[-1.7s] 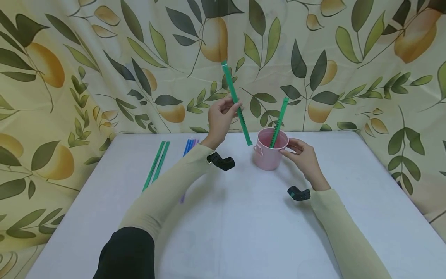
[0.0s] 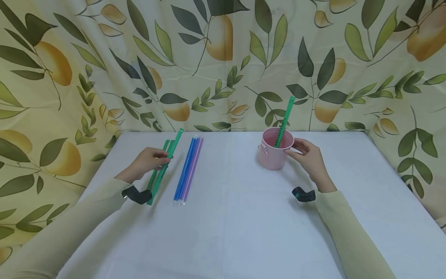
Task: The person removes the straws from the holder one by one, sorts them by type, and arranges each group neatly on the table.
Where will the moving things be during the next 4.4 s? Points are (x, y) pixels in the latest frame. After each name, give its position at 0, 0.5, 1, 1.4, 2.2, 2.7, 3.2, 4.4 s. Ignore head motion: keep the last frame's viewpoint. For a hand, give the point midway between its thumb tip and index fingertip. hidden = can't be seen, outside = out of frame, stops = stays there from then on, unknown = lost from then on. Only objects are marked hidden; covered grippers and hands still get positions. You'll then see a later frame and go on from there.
green wrapped straw: (166, 167) (151, 165) (157, 164) stops
left hand: (178, 158) (163, 156) (167, 157) (169, 158) (167, 153) (177, 145) (200, 143) (262, 125)

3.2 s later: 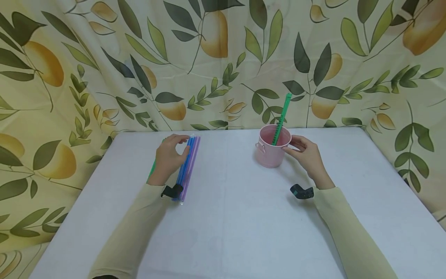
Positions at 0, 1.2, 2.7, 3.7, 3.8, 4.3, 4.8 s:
green wrapped straw: (282, 119) (282, 119) (281, 119) (272, 115) (272, 115) (269, 106) (260, 95)
left hand: (197, 142) (259, 122) (286, 126) (279, 121) (279, 120) (277, 109) (268, 96)

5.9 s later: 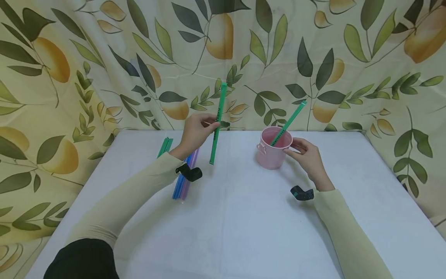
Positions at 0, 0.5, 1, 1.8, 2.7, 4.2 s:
green wrapped straw: (218, 124) (180, 144) (154, 155) (158, 160) (160, 164) hidden
left hand: (227, 121) (190, 138) (164, 147) (168, 154) (174, 158) (207, 140)

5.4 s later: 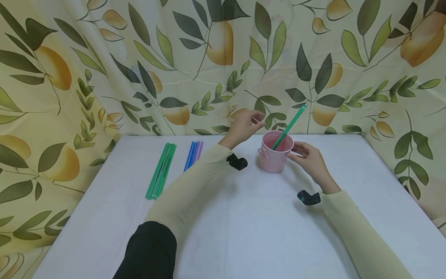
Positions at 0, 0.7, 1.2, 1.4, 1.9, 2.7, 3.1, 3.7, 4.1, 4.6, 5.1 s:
green wrapped straw: (289, 128) (289, 128) (286, 127) (284, 125) (283, 117) (268, 97) (232, 118) (177, 146) (154, 156) (149, 164) (152, 168)
left hand: (272, 121) (289, 131) (291, 133) (289, 133) (289, 122) (276, 100) (242, 117) (188, 142) (165, 150) (159, 158) (163, 163)

